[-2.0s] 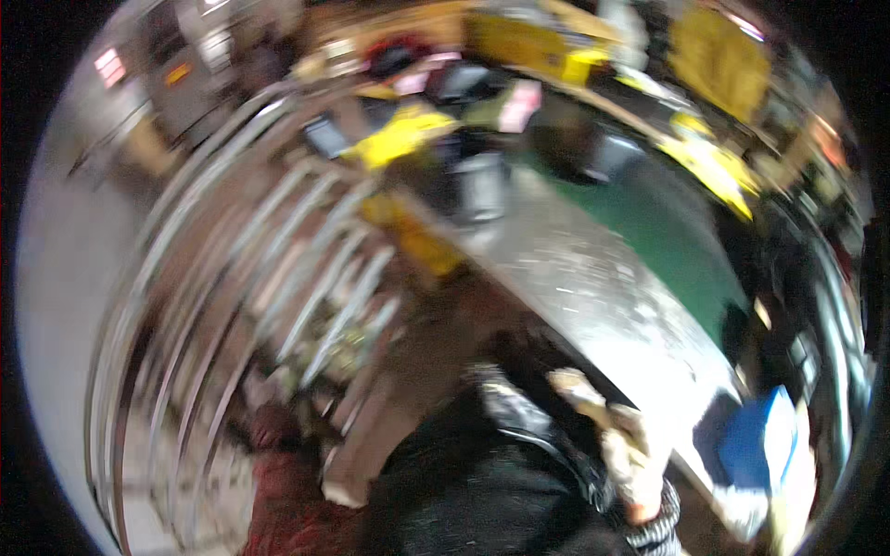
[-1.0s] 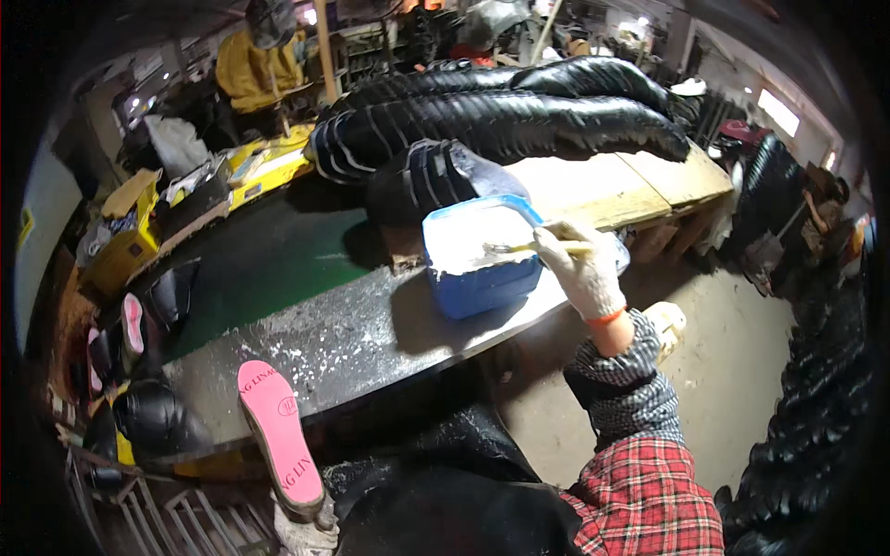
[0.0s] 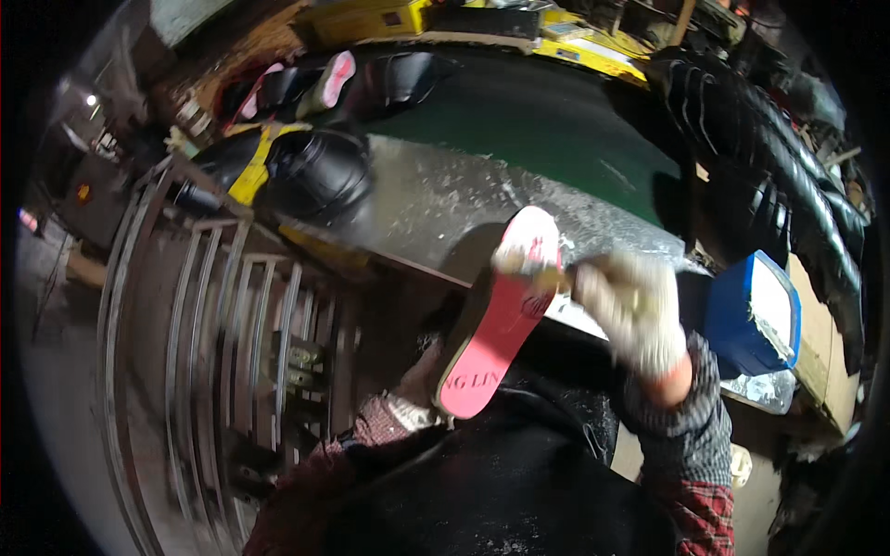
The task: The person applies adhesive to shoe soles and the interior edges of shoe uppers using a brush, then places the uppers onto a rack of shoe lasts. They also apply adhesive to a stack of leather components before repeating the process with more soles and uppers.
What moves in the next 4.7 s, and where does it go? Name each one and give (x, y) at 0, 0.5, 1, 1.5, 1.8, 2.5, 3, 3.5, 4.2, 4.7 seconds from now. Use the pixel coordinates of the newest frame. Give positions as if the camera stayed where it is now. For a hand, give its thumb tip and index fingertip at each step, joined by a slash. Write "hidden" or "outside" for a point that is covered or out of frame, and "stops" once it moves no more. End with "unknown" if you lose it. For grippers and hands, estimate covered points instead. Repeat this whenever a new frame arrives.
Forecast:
wooden-handled glue brush: (553, 278) (584, 357) (559, 326) (508, 309) (572, 317) (632, 340) (785, 332) (657, 280) (471, 282) (539, 442)
green shoe last with pink sole: (498, 317) (485, 313) (477, 330) (467, 245) (419, 124) (410, 83) stops
black fur-lined shoe upper: (317, 174) (317, 174) (317, 174) (317, 174) (317, 174) (451, 162) (496, 222) (520, 309) (535, 230) (537, 269)
left hand: (444, 334)/(476, 347) (424, 331)/(474, 359) (424, 342)/(466, 344) (396, 276)/(433, 282) (365, 178)/(361, 156) (434, 262)/(434, 228) (451, 198)/(469, 170) (457, 300)/(486, 286) (469, 289)/(494, 276) (448, 291)/(468, 266)
right hand: (578, 279)/(568, 274) (611, 384)/(604, 363) (597, 356)/(590, 336) (559, 360)/(540, 331) (594, 358)/(597, 330) (670, 385)/(670, 365) (804, 333)/(800, 333) (693, 335)/(702, 307) (507, 334)/(518, 293) (594, 460)/(588, 422)

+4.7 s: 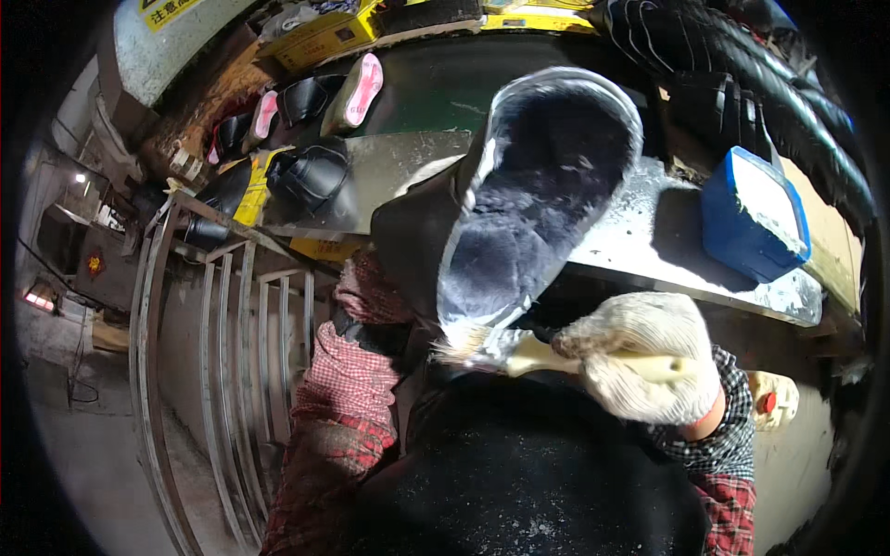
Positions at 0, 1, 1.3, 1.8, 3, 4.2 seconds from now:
wooden-handled glue brush: (526, 356) (610, 260) (573, 249) (315, 422) (819, 232) (550, 168)
black fur-lined shoe upper: (508, 208) (438, 147) (336, 81) stops
green shoe last with pink sole: hidden hidden hidden (263, 455) (554, 206) (476, 246)
left hand: (435, 250)/(450, 226) (423, 162)/(419, 158) (407, 175)/(420, 169) (310, 459)/(288, 459) (406, 254)/(449, 253) (442, 315)/(476, 315)
right hand: (590, 368)/(573, 327) (624, 297)/(628, 267) (587, 276)/(595, 249) (312, 422)/(284, 386) (835, 239)/(830, 231) (574, 184)/(570, 176)

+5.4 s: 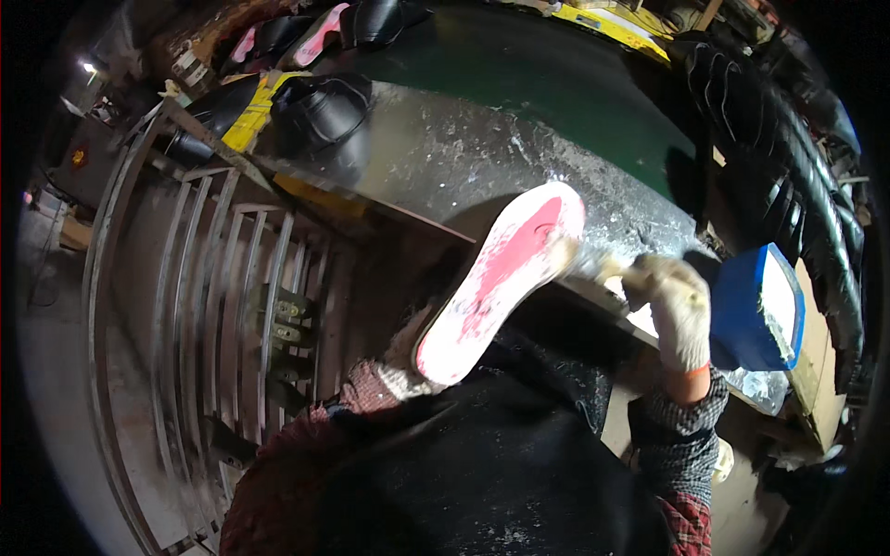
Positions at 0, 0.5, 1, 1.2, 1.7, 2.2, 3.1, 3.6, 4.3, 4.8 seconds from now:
wooden-handled glue brush: (601, 264) (601, 284) (604, 296) (605, 301) (807, 337) (782, 378) (487, 198) (620, 327) (622, 402) (642, 286)
green shoe last with pink sole: (498, 282) (508, 257) (546, 17) stops
black fur-lined shoe upper: (321, 115) (321, 115) (305, 131) (301, 135) (314, 82) (486, 222) (500, 253) (514, 219) (494, 225) (452, 250)
left hand: (434, 293)/(475, 298) (403, 268)/(445, 261) (340, 105)/(343, 105) (279, 79)/(274, 59) (330, 114)/(331, 88) (485, 285)/(494, 249) (480, 291)/(484, 260) (463, 256)/(479, 240) (483, 293)/(487, 271) (416, 251)/(411, 219)
right hand: (643, 285)/(633, 269) (610, 360)/(612, 331) (606, 351)/(616, 310) (603, 340)/(614, 307) (786, 367)/(805, 347) (780, 385)/(786, 382) (552, 257)/(549, 204) (660, 344)/(650, 327) (654, 400)/(658, 383) (669, 340)/(671, 308)

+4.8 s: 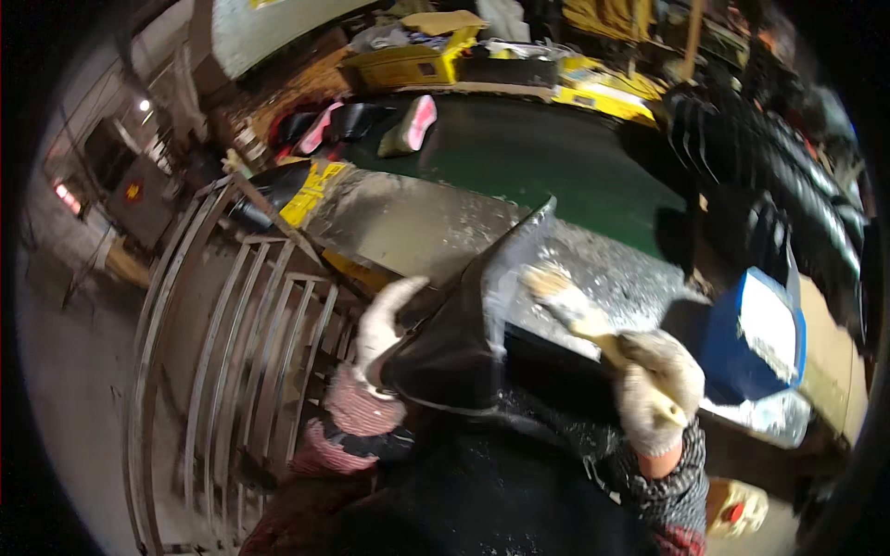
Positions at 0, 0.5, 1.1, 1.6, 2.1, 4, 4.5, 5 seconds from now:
wooden-handled glue brush: (591, 327) (619, 325) (498, 337) (618, 307) (787, 354) (709, 232) (666, 143) (618, 77)
black fur-lined shoe upper: (466, 320) (445, 148) (421, 115) stops
green shoe last with pink sole: hidden hidden (250, 467) (348, 372) (489, 296) (487, 252) (482, 142) (482, 142)
small stack of black shoe uppers: (748, 236) (748, 236) (748, 236) (748, 236) (748, 236) (748, 236) (746, 245) (563, 117)
left hand: (432, 316)/(430, 292) (439, 181)/(452, 174) (269, 468)/(259, 485) (312, 417)/(326, 404) (439, 324)/(477, 334) (431, 243)/(461, 268) (623, 158)/(637, 177) (455, 170)/(444, 137)
right hand: (620, 370)/(623, 344) (656, 345)/(649, 333) (528, 330)/(530, 311) (646, 320)/(645, 300) (800, 351)/(797, 353) (733, 314)/(732, 278) (780, 222)/(794, 233) (591, 88)/(606, 75)

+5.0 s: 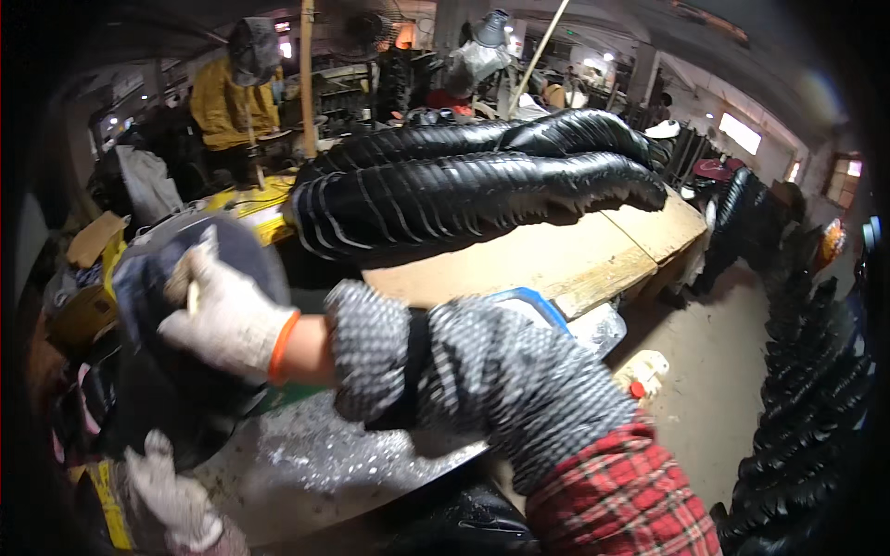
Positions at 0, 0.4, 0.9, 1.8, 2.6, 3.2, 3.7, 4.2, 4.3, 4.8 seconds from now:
wooden-handled glue brush: (192, 289) (188, 461) (461, 462) (541, 395) (240, 483) (395, 489) (381, 480) (375, 460) (343, 472) (308, 507)
small stack of black shoe uppers: (192, 341) (157, 499) stops
black fur-lined shoe upper: hidden hidden (111, 460) (273, 507) (306, 515) (272, 495) (265, 498) (143, 401) stops
left hand: (164, 460)/(136, 434) (176, 547)/(148, 526) (135, 536)/(109, 514) (257, 527)/(254, 499) (299, 541)/(293, 524) (274, 554)/(273, 536) (269, 534)/(261, 516) (242, 506)/(252, 480) outside/(313, 545) outside
right hand: (176, 332)/(184, 292) (194, 510)/(192, 484) (498, 466)/(486, 451) (589, 395)/(577, 385) (273, 488)/(260, 472) (424, 492)/(411, 483) (408, 483)/(402, 473) (412, 464)/(401, 449) (381, 485)/(368, 457) (314, 527)/(317, 488)

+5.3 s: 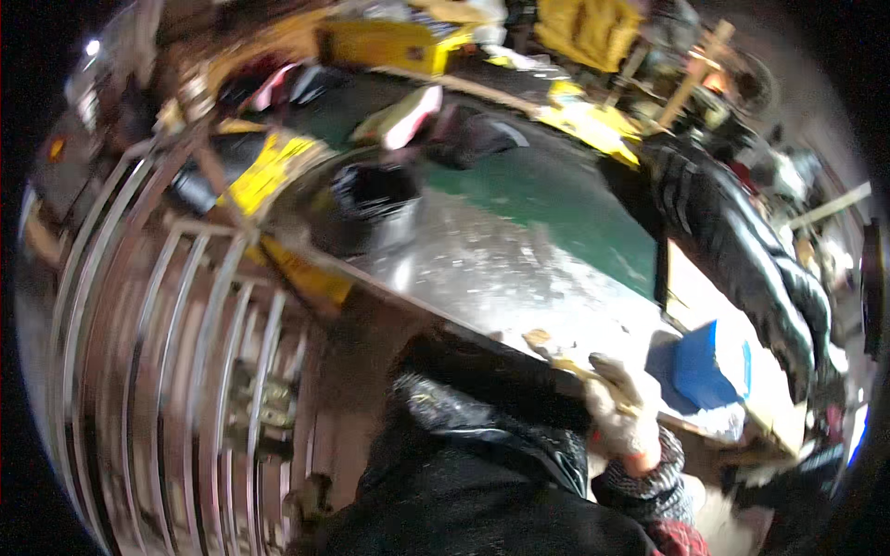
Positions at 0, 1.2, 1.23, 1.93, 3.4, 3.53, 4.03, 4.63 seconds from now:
wooden-handled glue brush: (567, 366) (589, 339) (585, 314) (544, 435) (755, 372) (742, 378) (635, 310) (576, 342)
green shoe last with pink sole: (311, 493) (489, 360) (490, 361) (502, 342) (508, 153) stops
black fur-lined shoe upper: hidden hidden hidden hidden (348, 115) (491, 222) (523, 358) (545, 296)
left hand: (279, 466)/(286, 458) (450, 368)/(477, 361) (454, 366)/(481, 359) (446, 364)/(483, 360) (327, 188)/(337, 168) (459, 255)/(457, 255) (513, 361)/(515, 361) (523, 340)/(524, 342)
right hand: (591, 384)/(598, 361) (621, 357)/(620, 339) (597, 334)/(595, 315) (580, 451)/(570, 428) (763, 382)/(762, 379) (757, 380)/(754, 381) (641, 343)/(650, 317) (586, 382)/(598, 359)

